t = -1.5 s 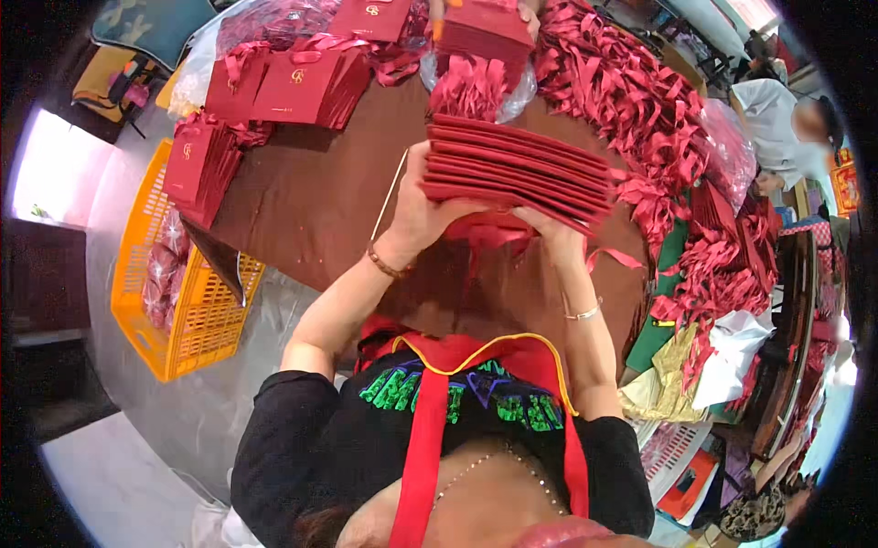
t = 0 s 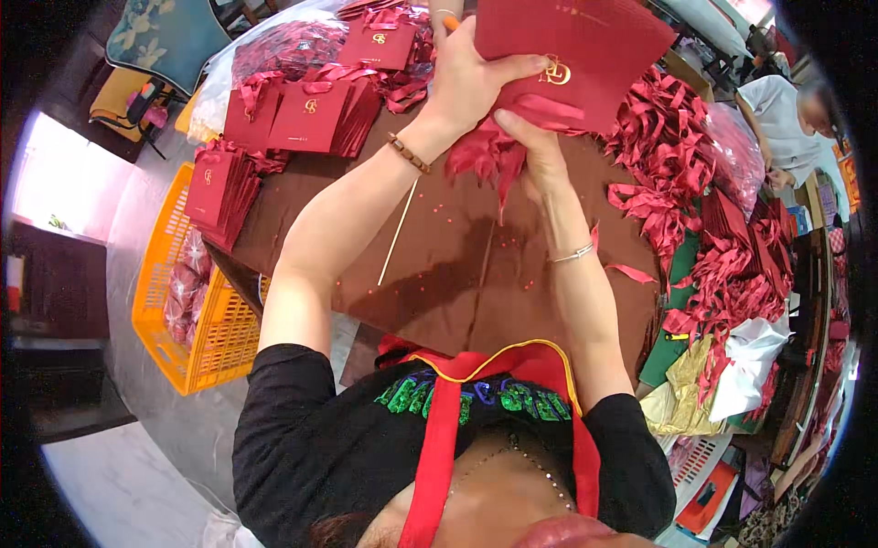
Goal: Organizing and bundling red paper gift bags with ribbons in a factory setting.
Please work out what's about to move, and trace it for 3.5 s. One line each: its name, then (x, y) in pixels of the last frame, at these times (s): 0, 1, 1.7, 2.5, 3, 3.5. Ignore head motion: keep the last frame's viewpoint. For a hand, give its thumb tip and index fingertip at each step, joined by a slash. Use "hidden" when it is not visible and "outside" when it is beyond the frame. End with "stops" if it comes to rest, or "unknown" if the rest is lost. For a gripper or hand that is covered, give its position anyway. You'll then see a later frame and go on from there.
stack of red paper gift bags with ribbons: (560, 66) (467, 14) (474, 25) (496, 47) (483, 37) (514, 59)
left hand: (537, 63)/(526, 29) (459, 3)/(466, 5) (461, 18)/(469, 21) (482, 37)/(480, 43) (463, 17)/(479, 22) (523, 39)/(514, 35)
right hand: (498, 114)/(498, 90) (436, 47)/(432, 45) (446, 43)/(440, 45) (478, 64)/(458, 65) (522, 11)/(519, 5) (539, 39)/(542, 31)

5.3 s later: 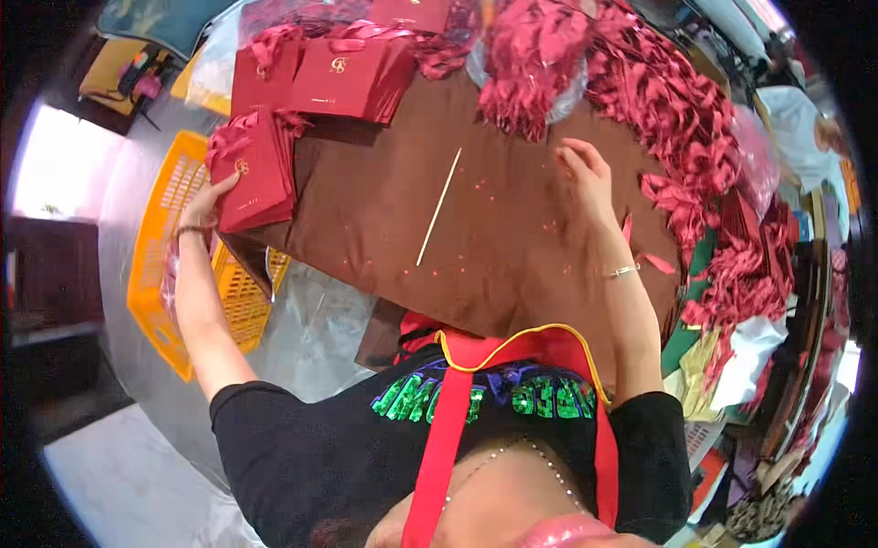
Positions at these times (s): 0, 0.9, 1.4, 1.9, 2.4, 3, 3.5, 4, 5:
stack of red paper gift bags with ribbons: (255, 173) (517, 177) (592, 230) (601, 240) (591, 228) (582, 224) (576, 238) (590, 237) (583, 229)
left hand: (237, 172)/(242, 162) (466, 177)/(471, 145) (568, 218)/(595, 176) (572, 229)/(597, 180) (562, 231)/(583, 190) (560, 230)/(583, 172) (531, 228)/(559, 178) (537, 227)/(567, 180) (545, 232)/(545, 143)
right hand: (569, 149)/(566, 139) (608, 187)/(588, 166) (667, 201)/(635, 159) (595, 241)/(613, 196) (637, 237)/(653, 210) (590, 227)/(597, 190) (600, 226)/(593, 207) (622, 220)/(619, 211) (581, 251)/(630, 181)

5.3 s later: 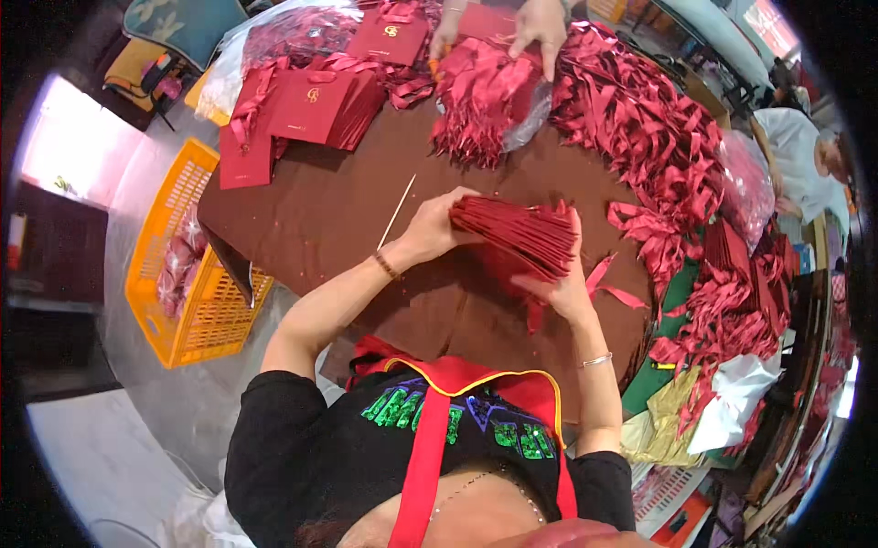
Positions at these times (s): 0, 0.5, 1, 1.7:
stack of red paper gift bags with ribbons: (514, 240) (511, 206) (511, 224) (508, 215)
left hand: (478, 251)/(486, 189) (492, 231)/(471, 170) (484, 251)/(487, 189) (472, 245)/(451, 204)
right hand: (516, 283)/(575, 208) (507, 248)/(534, 203) (511, 262)/(568, 188) (517, 254)/(543, 204)

